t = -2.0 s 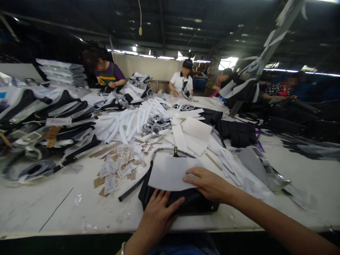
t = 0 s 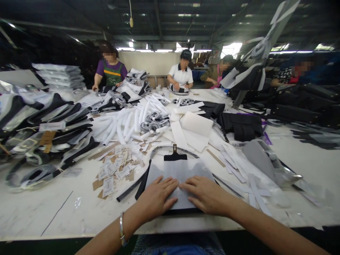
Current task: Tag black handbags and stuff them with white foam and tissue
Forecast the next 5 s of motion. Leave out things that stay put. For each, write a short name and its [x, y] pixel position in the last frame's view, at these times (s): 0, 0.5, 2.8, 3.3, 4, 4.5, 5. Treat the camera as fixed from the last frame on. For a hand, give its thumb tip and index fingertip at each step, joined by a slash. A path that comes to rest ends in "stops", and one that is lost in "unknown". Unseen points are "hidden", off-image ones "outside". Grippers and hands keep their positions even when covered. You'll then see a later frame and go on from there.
black handbag: [176, 186] [176, 186] [175, 165] [175, 172] [177, 182] [177, 182] [169, 174]
translucent tissue sheet: [178, 184] [176, 183] [176, 164] [176, 170] [177, 187] stops
right hand: [190, 199]/[179, 187] [191, 198]/[179, 190] [189, 161]/[185, 162] [185, 165]/[181, 169] [186, 189]/[181, 170] unknown

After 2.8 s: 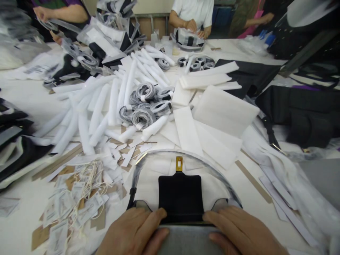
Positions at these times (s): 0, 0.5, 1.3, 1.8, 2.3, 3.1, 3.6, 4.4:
black handbag: [182, 223] [180, 232] outside outside [169, 244] outside outside outside
translucent tissue sheet: [185, 239] [183, 238] outside stops
right hand: [216, 228]/[205, 217] [203, 222]/[193, 220] outside/[194, 235] unknown

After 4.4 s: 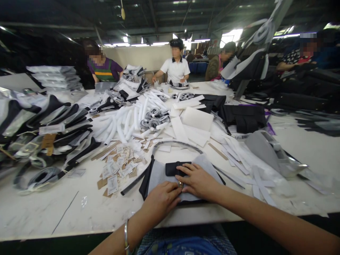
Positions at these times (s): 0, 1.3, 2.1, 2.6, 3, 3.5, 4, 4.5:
rectangular white foam pad: [179, 130] [179, 129] [176, 172] [180, 182] [181, 183] [183, 181] stops
white foam tube: hidden hidden hidden hidden hidden [162, 129] [183, 113] [174, 128]
left hand: [179, 199]/[183, 192] [174, 197]/[183, 189] [176, 197]/[183, 188] [177, 202]/[182, 194] [186, 200]/[187, 181] [181, 188]/[185, 181] unknown
right hand: [183, 191]/[176, 178] [186, 140]/[184, 142] [188, 172]/[175, 170] [195, 194]/[179, 188] [191, 197]/[180, 189] [168, 134]/[164, 125] [188, 97]/[185, 97] [193, 146]/[188, 140]

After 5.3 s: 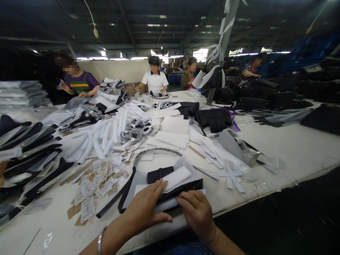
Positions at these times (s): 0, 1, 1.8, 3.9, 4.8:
black handbag: [162, 190] [164, 188] [159, 187] [159, 182] [155, 186]
rectangular white foam pad: [164, 183] [164, 183] [164, 183] [152, 182] [149, 181]
white foam tube: [173, 203] [181, 191] stops
left hand: [165, 214]/[166, 182] [172, 200]/[178, 185] [165, 198]/[176, 187] [156, 194]/[164, 179] [157, 193]/[162, 178]
right hand: [184, 199]/[175, 197] [193, 198]/[182, 195] [197, 192]/[195, 187] [230, 163]/[231, 159] [229, 148]/[231, 147]

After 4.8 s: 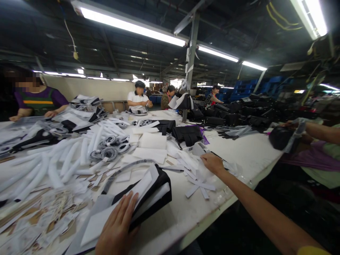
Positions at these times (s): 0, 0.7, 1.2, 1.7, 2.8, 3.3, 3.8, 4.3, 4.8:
black handbag: [127, 209] [123, 213] [128, 212] [136, 215] [139, 216] stops
rectangular white foam pad: [121, 204] [115, 202] [126, 206] [133, 213] [140, 217] stops
long white tissue strip: [201, 164] [163, 239] [163, 246] outside [164, 179] [157, 179] [141, 197] [155, 185] [161, 180]
left hand: [130, 218]/[136, 196] [124, 217]/[129, 192] [129, 222]/[141, 199] [139, 229]/[151, 212] [151, 232]/[157, 220] stops
right hand: [200, 159]/[201, 158] [163, 207]/[158, 207] [164, 213]/[157, 201] [170, 193]/[167, 190] [159, 176]/[160, 171] [152, 171]/[152, 170] [172, 207]/[164, 223] unknown

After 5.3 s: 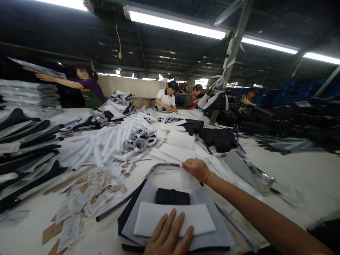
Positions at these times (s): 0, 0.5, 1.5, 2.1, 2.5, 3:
long white tissue strip: [189, 178] [194, 212] [198, 218] stops
left hand: [184, 241]/[192, 228] [184, 243]/[192, 228] [186, 250]/[197, 235] [189, 251]/[198, 240] [189, 249]/[197, 236] [188, 248]/[198, 236]
right hand: [184, 166]/[185, 168] [199, 222]/[195, 223] [209, 245]/[199, 245] [202, 208]/[192, 199] [188, 201]/[180, 194] [195, 202]/[191, 204]

